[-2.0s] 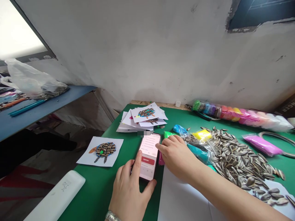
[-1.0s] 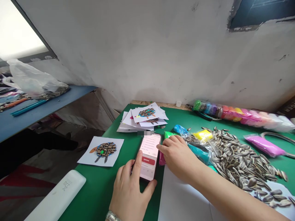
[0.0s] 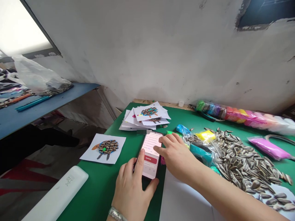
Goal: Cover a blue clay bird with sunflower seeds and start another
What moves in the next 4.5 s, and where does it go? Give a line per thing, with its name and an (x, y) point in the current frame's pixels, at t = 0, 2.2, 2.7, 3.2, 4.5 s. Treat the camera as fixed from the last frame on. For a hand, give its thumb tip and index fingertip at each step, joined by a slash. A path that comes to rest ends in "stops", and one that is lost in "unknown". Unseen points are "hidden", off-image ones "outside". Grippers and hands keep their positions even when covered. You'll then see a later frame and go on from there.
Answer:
left hand: (151, 175)/(143, 149) outside (234, 201)/(232, 193) (237, 212)/(238, 208) outside/(238, 211)

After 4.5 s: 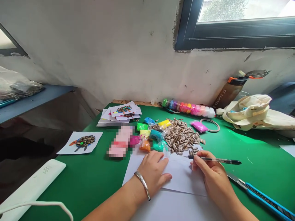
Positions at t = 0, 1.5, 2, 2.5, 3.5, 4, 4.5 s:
black ballpoint pen: (214, 160) (210, 158) (197, 169) (198, 170) (195, 171) (207, 163) (218, 159)
left hand: (171, 177)/(170, 164) (167, 176)/(168, 159) (168, 177)/(168, 160) (168, 176)/(168, 159) (167, 176)/(168, 159) (166, 174)/(167, 158) (166, 172)/(167, 157)
right hand: (195, 157)/(195, 158) (193, 156)/(192, 158) (184, 168)/(181, 168) (185, 169)/(182, 167) (184, 170)/(181, 173) (197, 166)/(198, 170) (205, 161)/(205, 165)

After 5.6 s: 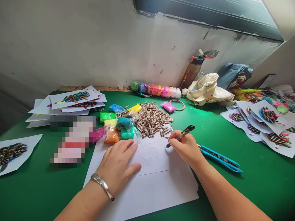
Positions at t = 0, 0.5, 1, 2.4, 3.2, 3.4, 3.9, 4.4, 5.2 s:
black ballpoint pen: (180, 136) (177, 140) (173, 143) (176, 141) (158, 163) (157, 164) (154, 167) (155, 167) (159, 163)
right hand: (172, 141)/(172, 144) (170, 147)/(170, 150) (167, 150)/(166, 153) (166, 146)/(166, 149) (146, 161)/(142, 159) (145, 161)/(141, 160) (141, 165)/(138, 164) (141, 165)/(138, 164) (148, 163)/(145, 163)

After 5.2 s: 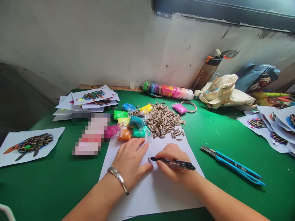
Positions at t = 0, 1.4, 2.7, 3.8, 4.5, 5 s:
black ballpoint pen: (172, 163) (171, 165) (169, 164) (185, 146) (191, 154) (186, 158)
right hand: (160, 162)/(157, 162) (158, 163)/(154, 162) (156, 161)/(152, 160) (173, 146)/(170, 143) (176, 154)/(174, 152) (173, 158)/(170, 160)

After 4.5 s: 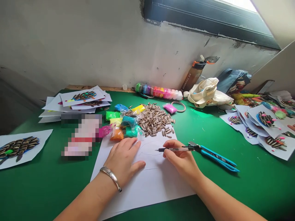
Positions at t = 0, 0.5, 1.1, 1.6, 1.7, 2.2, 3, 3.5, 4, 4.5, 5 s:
black ballpoint pen: (178, 149) (174, 153) (173, 153) (172, 153) (172, 153) (173, 152) (172, 153) (172, 153) (185, 152) (183, 152) (181, 152)
right hand: (165, 150)/(163, 148) (162, 154)/(160, 156) (160, 154)/(159, 156) (161, 155)/(159, 157) (161, 155)/(159, 158) (162, 154)/(160, 158) (161, 155)/(159, 158) (162, 156)/(161, 160) (172, 152)/(171, 155) (169, 153)/(169, 155) (170, 154)/(170, 158)

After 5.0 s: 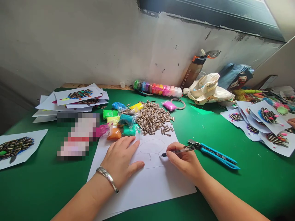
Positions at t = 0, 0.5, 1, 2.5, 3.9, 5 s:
black ballpoint pen: (181, 150) (181, 149) (181, 150) (181, 150) (175, 139) (175, 139)
left hand: (141, 160)/(140, 143) (141, 160)/(140, 143) (141, 160)/(140, 143) (141, 160)/(140, 143) (141, 159)/(139, 143) (128, 122)/(132, 113)
right hand: (168, 153)/(168, 157) (169, 151)/(168, 155) (169, 153)/(168, 156) (169, 153)/(170, 157) (189, 139)/(177, 126) (185, 138)/(175, 132)

